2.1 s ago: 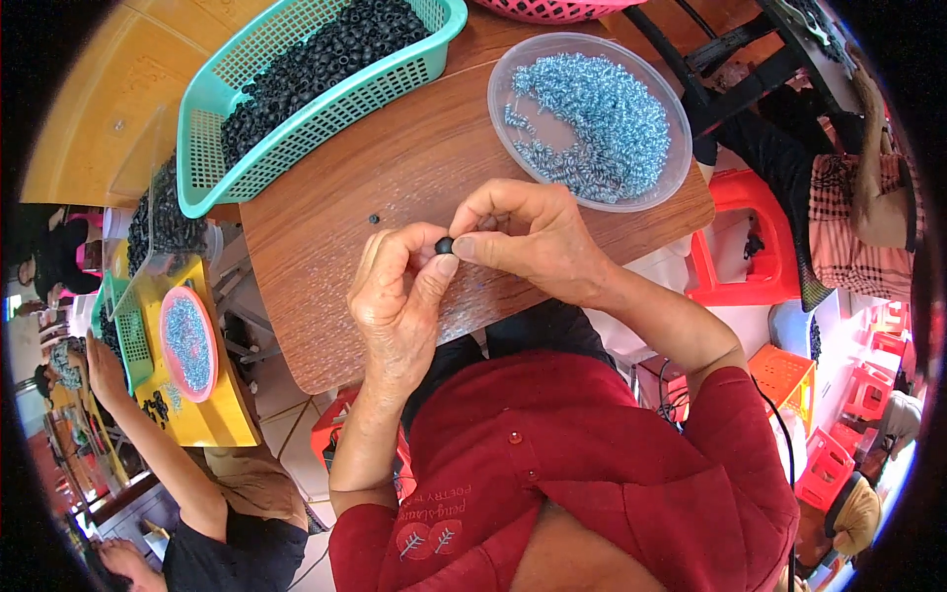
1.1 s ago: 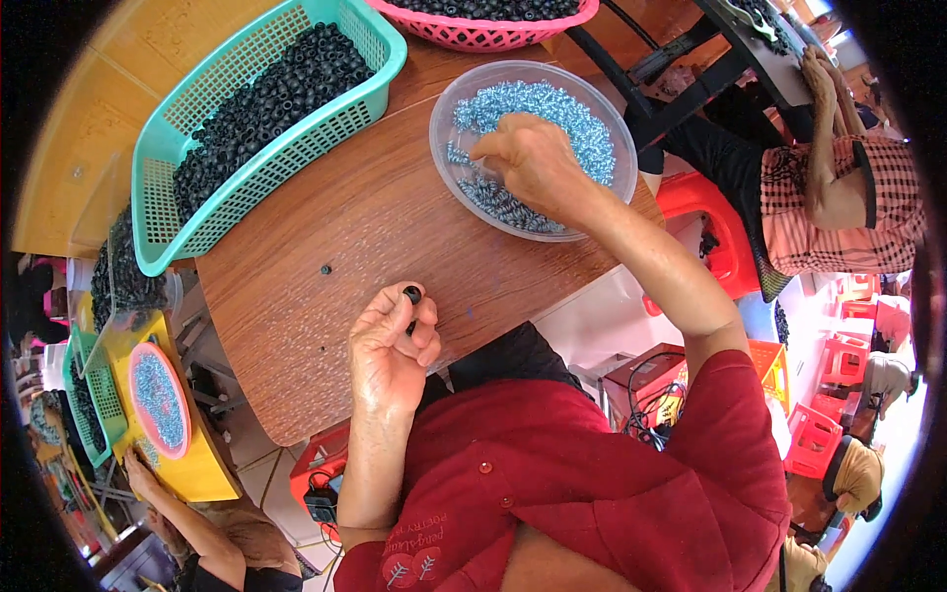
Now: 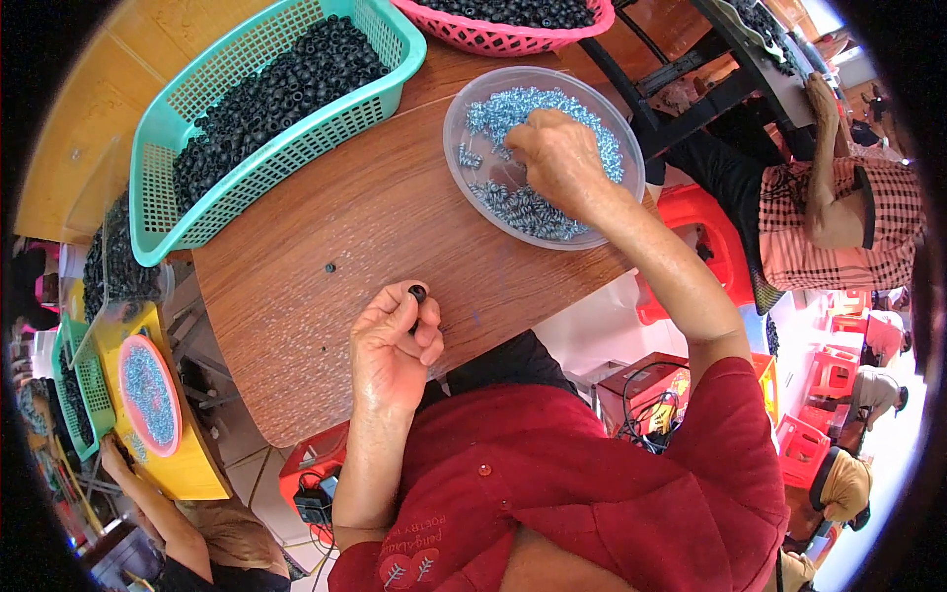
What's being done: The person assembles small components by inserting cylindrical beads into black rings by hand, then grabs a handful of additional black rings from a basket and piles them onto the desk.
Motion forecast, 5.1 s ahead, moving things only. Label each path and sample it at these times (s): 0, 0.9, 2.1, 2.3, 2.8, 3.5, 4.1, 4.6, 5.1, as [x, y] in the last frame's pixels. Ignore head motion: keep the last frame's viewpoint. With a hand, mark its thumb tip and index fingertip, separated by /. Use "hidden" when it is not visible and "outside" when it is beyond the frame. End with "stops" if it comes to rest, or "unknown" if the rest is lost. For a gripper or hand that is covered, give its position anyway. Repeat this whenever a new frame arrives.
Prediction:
black plastic ring: [417, 293] [416, 293] [420, 294] [423, 297] [434, 304] [428, 292] [393, 260] [392, 259] [411, 281]
small black cap: [413, 327] [412, 328] hidden hidden hidden hidden [412, 295] [409, 301] [431, 295]
light blue cylindrical bead: hidden hidden hidden [478, 208] [443, 304] hidden hidden hidden hidden
left hand: [404, 296]/[415, 293] [404, 297]/[414, 293] [408, 300]/[417, 293] [413, 301]/[421, 292] [433, 312]/[427, 292] [428, 298]/[426, 281] [381, 267]/[396, 261] [379, 268]/[393, 259] [412, 290]/[400, 275]
right hand: [525, 155]/[520, 150] [504, 166]/[505, 165] [515, 170]/[517, 165] [497, 206]/[495, 197] [460, 301]/[457, 301] [431, 284]/[448, 294] [443, 291]/[433, 281] [432, 312]/[413, 288] [440, 303]/[441, 292]

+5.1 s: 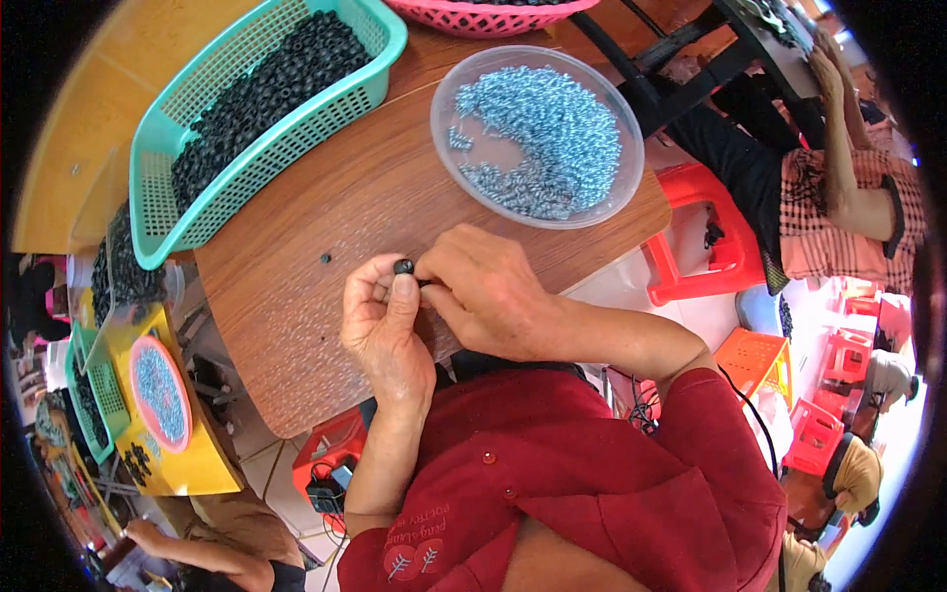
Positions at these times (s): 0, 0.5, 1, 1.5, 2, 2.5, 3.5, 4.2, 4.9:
black plastic ring: [402, 268] [402, 266] [419, 276] [425, 282] [428, 283] [436, 298] [427, 287] hidden hidden
left hand: [403, 276]/[392, 262] [398, 275]/[392, 262] [419, 286]/[411, 264] [427, 294]/[419, 269] [430, 297]/[421, 273] [434, 308]/[429, 287] [422, 295]/[381, 259] [218, 149]/[213, 138] [225, 124]/[218, 122]
right hand: [433, 289]/[433, 278] [436, 284]/[429, 272] [440, 283]/[431, 267] [446, 291]/[441, 274] [450, 294]/[444, 280] [455, 303]/[451, 284] [441, 303]/[415, 284] outside [505, 89]/[501, 78]

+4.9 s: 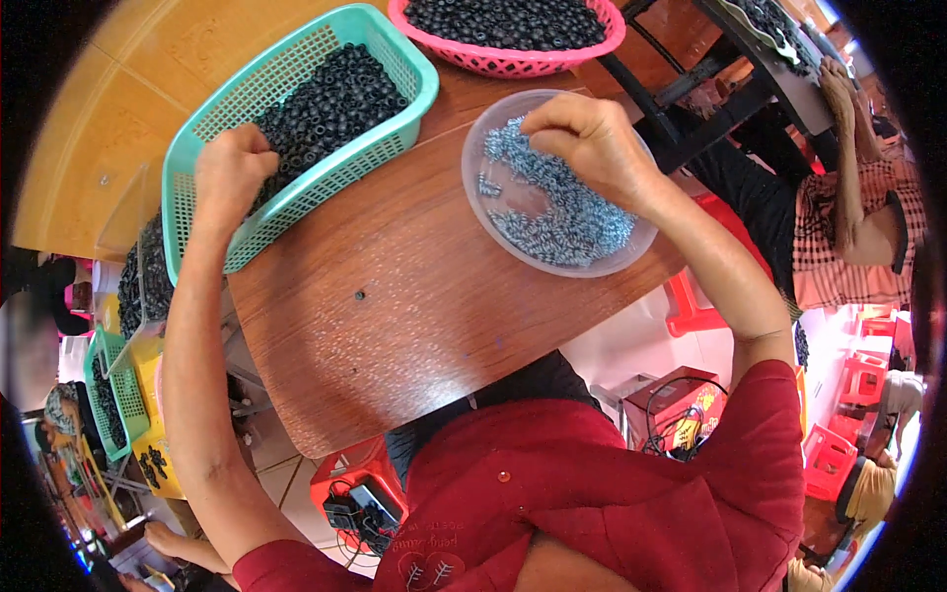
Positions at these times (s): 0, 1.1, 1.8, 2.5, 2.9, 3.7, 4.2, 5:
black plastic ring: hidden [416, 320] [418, 322] [430, 332] [422, 337] [367, 355] [404, 335] [420, 331]
small black cap: [360, 295] [360, 295] [360, 295] [360, 295] [360, 295] [385, 319] [407, 338] [428, 340]
light blue cylindrical bead: hidden hidden [442, 314] [437, 334] hidden hidden hidden hidden
left hand: [267, 159]/[259, 156] [399, 327]/[414, 308] [402, 326]/[420, 309] [434, 341]/[422, 320] [425, 348]/[417, 325] [364, 364]/[363, 347] [397, 344]/[399, 323] [416, 341]/[421, 319]
right hand: [536, 144]/[531, 132] [531, 193]/[525, 186] [451, 318]/[450, 309] [443, 340]/[441, 329] [428, 342]/[441, 336] [378, 298]/[370, 291] [419, 342]/[412, 334] [445, 342]/[437, 332]

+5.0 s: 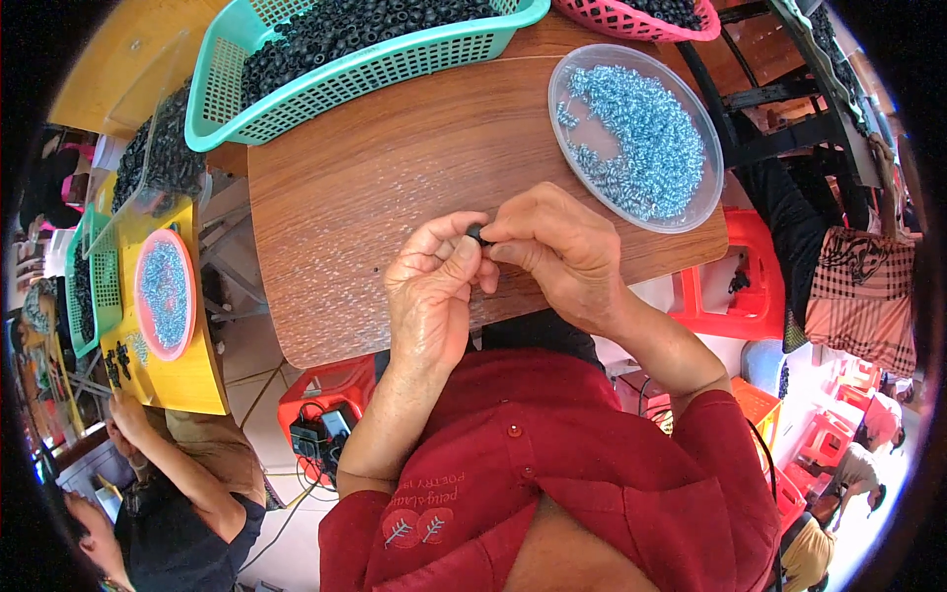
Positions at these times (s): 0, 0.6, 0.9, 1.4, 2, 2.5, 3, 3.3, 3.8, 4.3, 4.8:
black plastic ring: [475, 232] [488, 244] [492, 248] [501, 258] [509, 236] [517, 247] [529, 255] [529, 238] [665, 2] hidden hidden
left hand: [468, 242]/[474, 221] [484, 254]/[486, 233] [485, 258]/[485, 236] [498, 267]/[494, 253] [487, 239]/[502, 233] [497, 245]/[504, 246] [519, 264]/[520, 275] [511, 279]/[514, 285] [365, 450]/[362, 447] [367, 461]/[366, 459] [375, 456]/[378, 454]
right hand: [501, 250]/[499, 235] [509, 256]/[508, 238] [507, 257]/[497, 218] [506, 275]/[494, 246] [519, 248]/[493, 229] [527, 271]/[502, 237] [531, 279]/[518, 249] [532, 270]/[518, 237] [652, 15]/[660, 2] [637, 62]/[635, 47] [596, 132]/[599, 125]

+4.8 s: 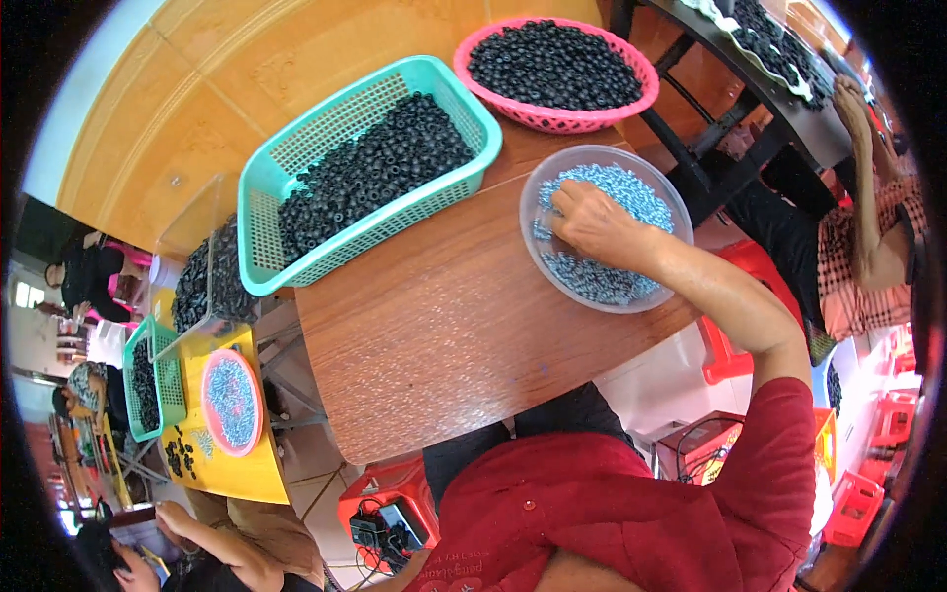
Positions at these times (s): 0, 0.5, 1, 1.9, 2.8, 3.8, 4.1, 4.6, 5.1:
handful of black rings: hidden hidden hidden [357, 149] [335, 135] [396, 181] [441, 253] [449, 277] [455, 279]
left hand: [426, 534]/[428, 533] [281, 251]/[274, 239] [302, 190]/[288, 187] [331, 147]/[327, 166] [314, 120]/[322, 119] [364, 146]/[376, 148] [408, 219]/[421, 222] [416, 260]/[429, 246] [432, 260]/[434, 247]
right hand: [568, 235]/[570, 228] [573, 240]/[565, 230] [415, 117]/[422, 118] [354, 132]/[380, 128] [338, 104]/[333, 114] [406, 139]/[397, 151] [445, 212]/[434, 219] [447, 240]/[441, 235] [456, 243]/[448, 234]

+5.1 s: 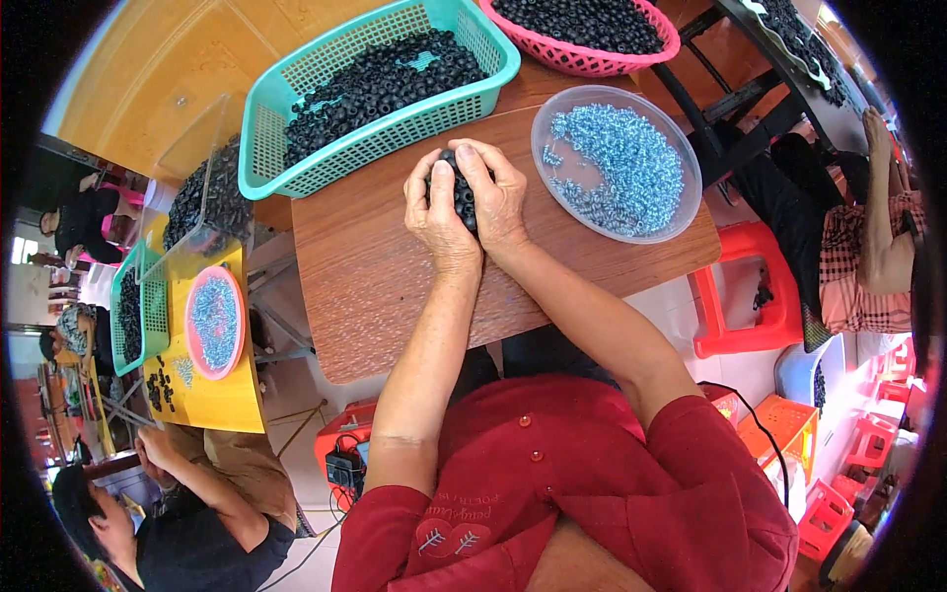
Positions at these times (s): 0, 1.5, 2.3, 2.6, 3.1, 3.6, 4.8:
handful of black rings: [460, 192] [456, 181] [449, 166] [443, 170] [448, 200] [452, 186] [463, 195]
left hand: [439, 169]/[442, 159] [448, 174]/[444, 161] [426, 171]/[399, 149] [412, 172]/[393, 155] [391, 172]/[388, 162] [516, 302]/[457, 206] [474, 279]/[468, 259]
right hand: [465, 155]/[457, 148] [464, 162]/[459, 148] [445, 176]/[443, 157] [441, 184]/[439, 160] [455, 184]/[454, 161] [470, 167]/[473, 143] [535, 230]/[529, 213]

